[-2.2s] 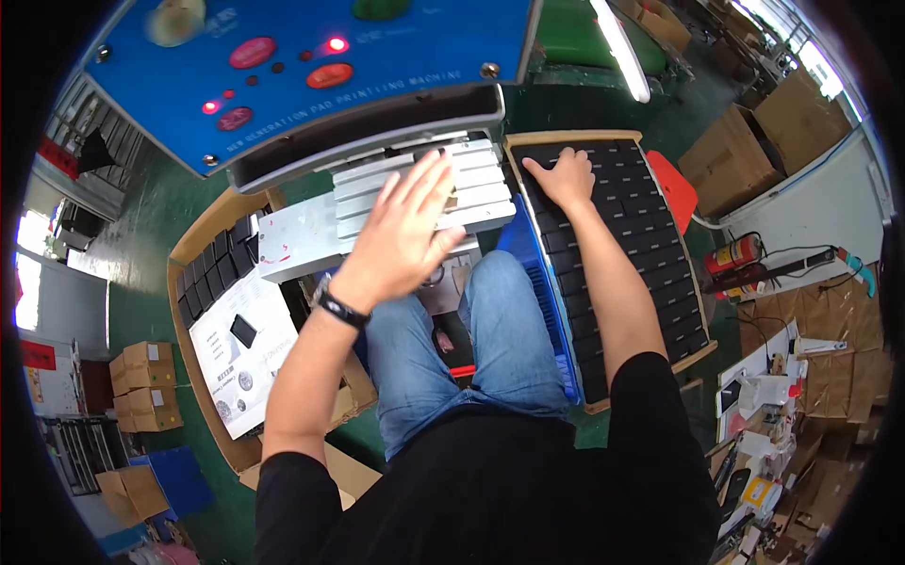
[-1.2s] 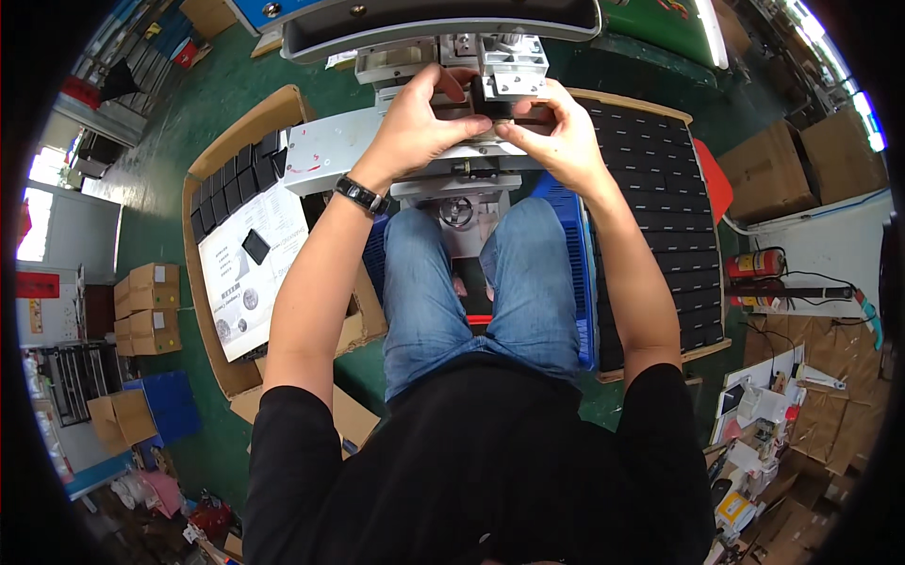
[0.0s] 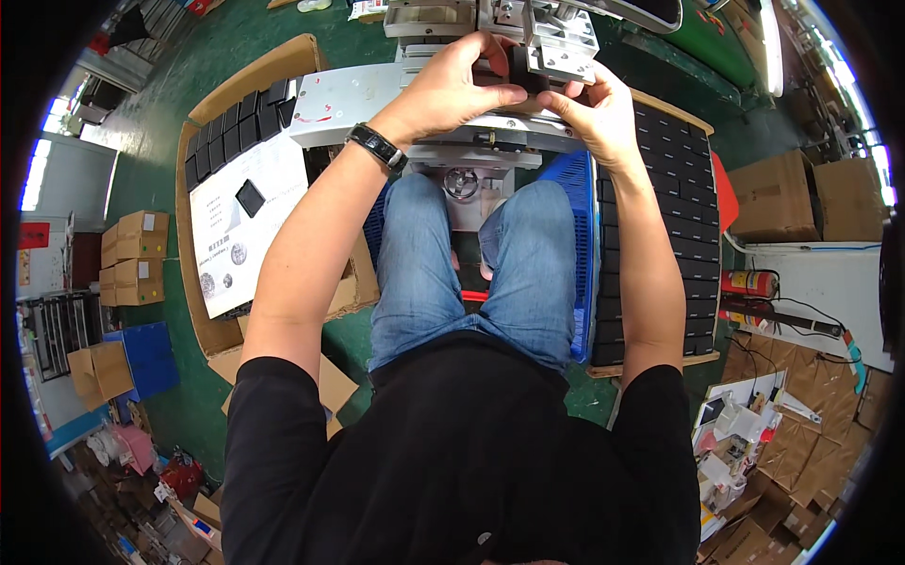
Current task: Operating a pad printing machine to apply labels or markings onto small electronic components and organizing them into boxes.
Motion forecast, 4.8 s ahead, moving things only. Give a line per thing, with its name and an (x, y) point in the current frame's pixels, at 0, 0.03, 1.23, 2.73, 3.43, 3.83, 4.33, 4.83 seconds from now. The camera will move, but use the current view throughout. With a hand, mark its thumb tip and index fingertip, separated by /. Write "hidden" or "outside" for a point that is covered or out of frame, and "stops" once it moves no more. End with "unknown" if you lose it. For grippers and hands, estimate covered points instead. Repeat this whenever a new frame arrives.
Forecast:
black rectangular plastic shell: (523, 68) (523, 69) (533, 66) (519, 74) (526, 72) (526, 72) (571, 73) (653, 134)
black rectangular plastic shell: (250, 198) (250, 198) (250, 198) (250, 198) (265, 195) (278, 156) (502, 88) (507, 101)
left hand: (520, 99)/(513, 59) (520, 99)/(513, 60) (527, 97)/(513, 71) (528, 99)/(507, 77) (264, 217)/(248, 175) (284, 174)/(267, 139) (496, 105)/(508, 49) (531, 108)/(541, 63)
right hand: (542, 102)/(554, 81) (542, 103)/(554, 80) (548, 97)/(560, 69) (596, 95)/(600, 84) (613, 116)/(621, 115) (574, 107)/(579, 82) (564, 103)/(576, 72) (636, 124)/(662, 142)

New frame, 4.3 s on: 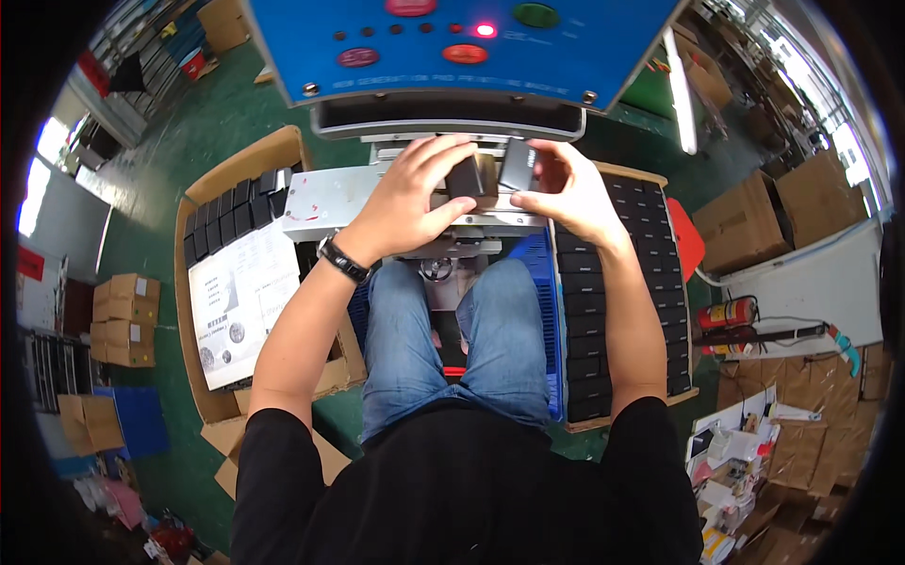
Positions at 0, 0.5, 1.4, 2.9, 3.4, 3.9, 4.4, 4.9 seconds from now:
black rectangular plastic shell: (518, 165) (608, 199) hidden hidden hidden hidden hidden hidden
black rectangular plastic shell: (465, 177) (472, 187) (533, 162) (582, 182) hidden hidden hidden hidden
cardboard tray with paper sheet and black shells: (257, 282) (257, 282) (257, 282) (257, 282) (257, 282) (257, 282) (253, 312) (250, 305)
left hand: (456, 202)/(464, 150) (487, 201)/(494, 156) (285, 261)/(271, 234) (484, 206)/(490, 159) (438, 321)/(438, 273) (262, 452)/(268, 448) (307, 383)/(314, 364) (301, 375)/(310, 351)
right hand: (515, 192)/(526, 159) (591, 191)/(618, 204) (609, 181)/(624, 180) (578, 204)/(585, 181) (614, 188)/(636, 199) (625, 205)/(627, 204) (414, 339)/(411, 316) (353, 331)/(360, 304)

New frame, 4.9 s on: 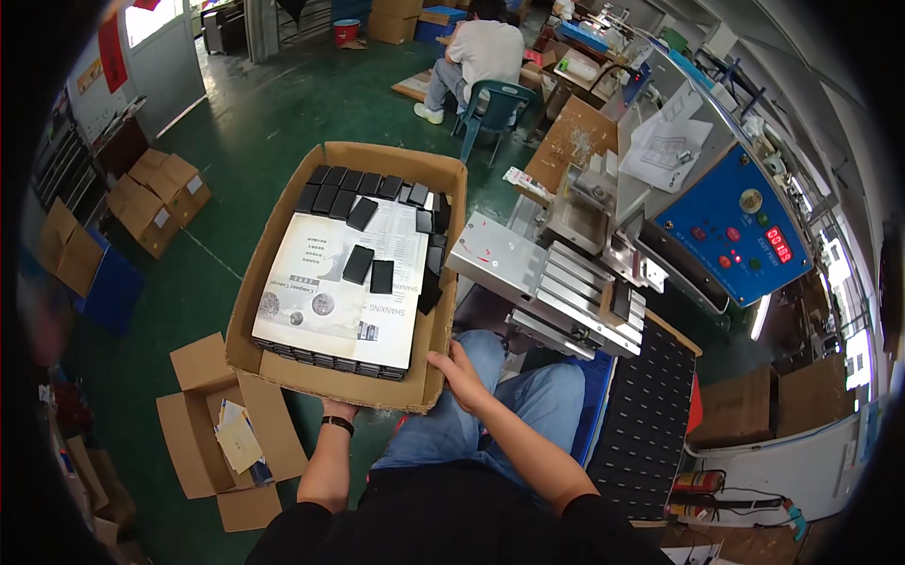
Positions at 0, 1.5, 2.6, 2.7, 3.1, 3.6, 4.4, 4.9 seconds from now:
black rectangular plastic shell: (621, 299) (621, 299) (621, 299) (621, 299) (626, 276) hidden hidden hidden
black rectangular plastic shell: (362, 213) (362, 213) (340, 250) (351, 240) (591, 257) (616, 273) stops
black rectangular plastic shell: (382, 277) (382, 277) (382, 277) (382, 277) (382, 277) (382, 277) (382, 277) (352, 322)
cardboard tray with paper sheet and black shells: (351, 275) (329, 306) (337, 303) stops
left hand: (318, 371)/(338, 356) (285, 390)/(306, 378) (324, 259)/(358, 234) (338, 255)/(367, 222) (576, 282)/(601, 240) (591, 322)/(609, 283) (304, 348)/(335, 303) (340, 337)/(365, 297)
right hand: (432, 356)/(438, 338) (410, 425)/(403, 373) (606, 341)/(608, 316) (618, 313)/(623, 290) (616, 299)/(623, 279) (673, 358)/(685, 370) (682, 350)/(686, 352) (671, 341)/(676, 331)

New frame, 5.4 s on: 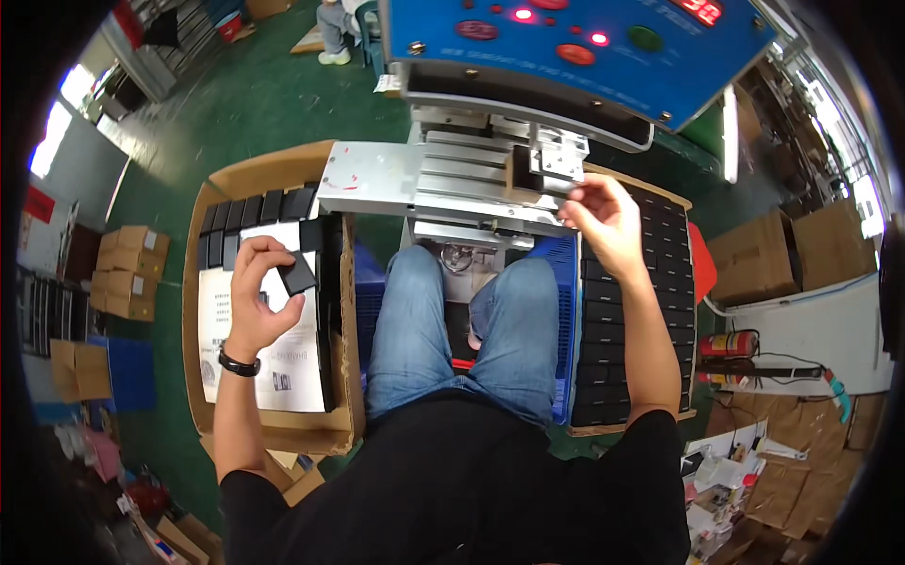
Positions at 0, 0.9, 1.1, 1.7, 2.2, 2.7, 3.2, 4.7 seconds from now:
black rectangular plastic shell: (526, 168) (676, 220) (693, 233) (684, 213) hidden hidden hidden hidden
black rectangular plastic shell: (296, 274) (529, 177) (527, 169) (527, 169) (527, 169) (527, 169) (615, 199) hidden
black rectangular plastic shell: (252, 303) (252, 303) (252, 303) (252, 303) (279, 304) (295, 258) (532, 177) (538, 169)
black rectangular plastic shell: hidden hidden hidden hidden hidden hidden (279, 301) (290, 269)
left hand: (302, 304)/(298, 259) (515, 218)/(533, 160) (496, 277)/(513, 214) (260, 360)/(261, 326) (294, 321)/(291, 293) (307, 279)/(292, 231) (523, 199)/(543, 155) (310, 280)/(302, 256)
right hand: (568, 210)/(574, 183) (661, 224)/(675, 221) (678, 227)/(694, 240) (674, 213)/(684, 218) (645, 216)/(650, 200) (551, 199)/(554, 171) (603, 226)/(617, 204) (580, 207)/(580, 200)

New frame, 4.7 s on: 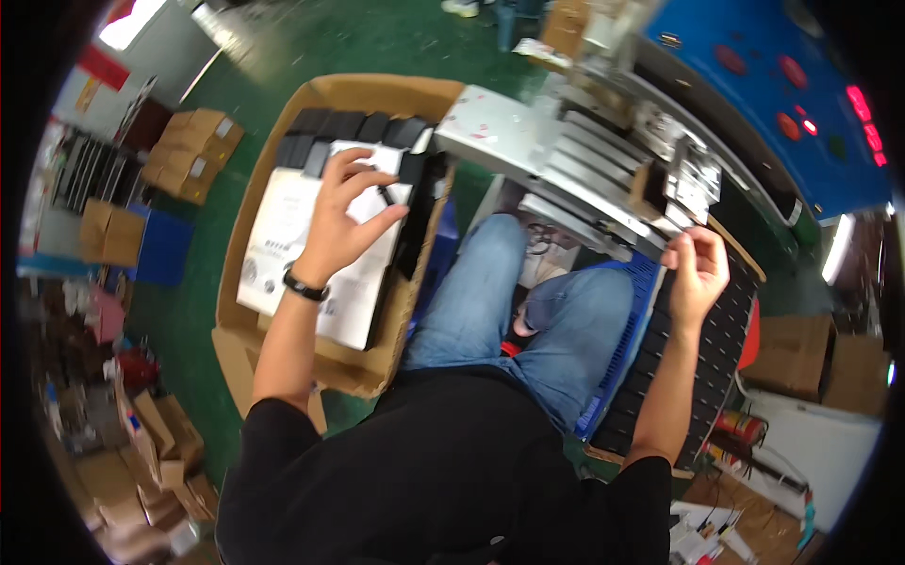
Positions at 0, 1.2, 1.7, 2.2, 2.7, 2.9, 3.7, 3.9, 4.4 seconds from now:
black rectangular plastic shell: (656, 186) (707, 292) hidden hidden hidden hidden hidden hidden hidden
black rectangular plastic shell: (385, 194) (656, 183) (656, 183) (656, 183) (656, 183) (653, 184) (725, 301) hidden hidden
black rectangular plastic shell: hidden hidden hidden hidden (394, 157) (474, 147) (658, 177) (659, 187) (648, 185)
left hand: (398, 212)/(398, 185) (635, 245)/(658, 204) (398, 213)/(411, 186) (405, 180)/(428, 147) (394, 183)/(403, 139) (462, 177)/(465, 138) (616, 248)/(647, 205) (604, 244)/(629, 209) (623, 203)/(613, 171)
right hand: (682, 238)/(684, 232) (699, 277)/(714, 292) (718, 259)/(730, 273) (713, 255)/(724, 252) (668, 233)/(678, 202) (646, 218)/(657, 180) (713, 286)/(728, 303) (715, 262)/(731, 283) (671, 234)/(683, 219)

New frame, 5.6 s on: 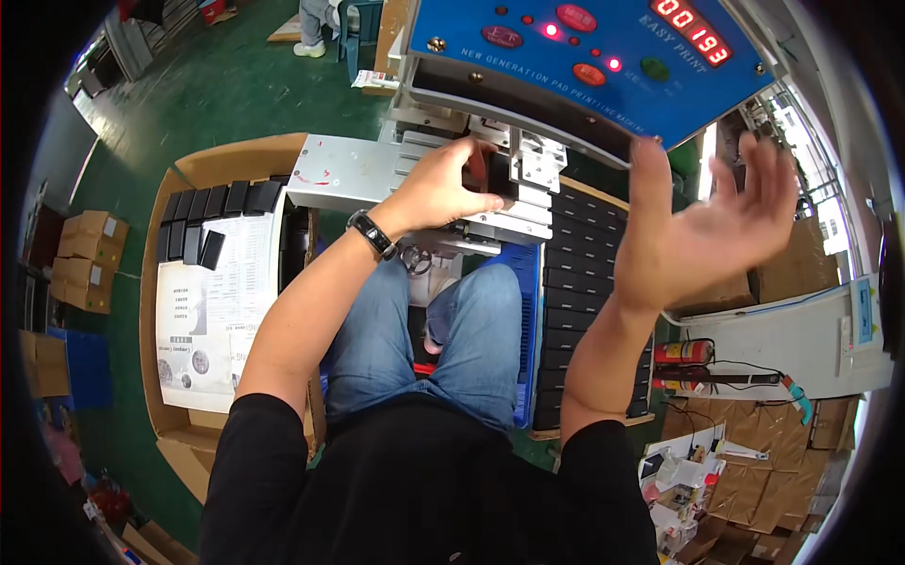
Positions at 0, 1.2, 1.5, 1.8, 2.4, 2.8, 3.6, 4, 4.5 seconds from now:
black rectangular plastic shell: (499, 174) (511, 190) (523, 202) (507, 214) (504, 177) stops
black rectangular plastic shell: (211, 250) (211, 250) (211, 250) (211, 250) (211, 250) (223, 255) (246, 263) (245, 255) (403, 181)
left hand: (495, 209)/(491, 160) (519, 215)/(515, 163) (518, 245)/(524, 182) (490, 233)/(525, 182) (502, 278)/(519, 220) (209, 263)/(227, 234) (250, 282)/(241, 253) (251, 273)/(241, 238) (393, 212)/(407, 153)
right hand: (641, 145)/(765, 152) (524, 254)/(544, 224) (515, 227)/(525, 211) (528, 210)/(521, 211) (554, 222)/(555, 216) (567, 214)/(563, 211) (565, 216)/(562, 211) (548, 214)/(549, 206) (504, 203)/(513, 168)

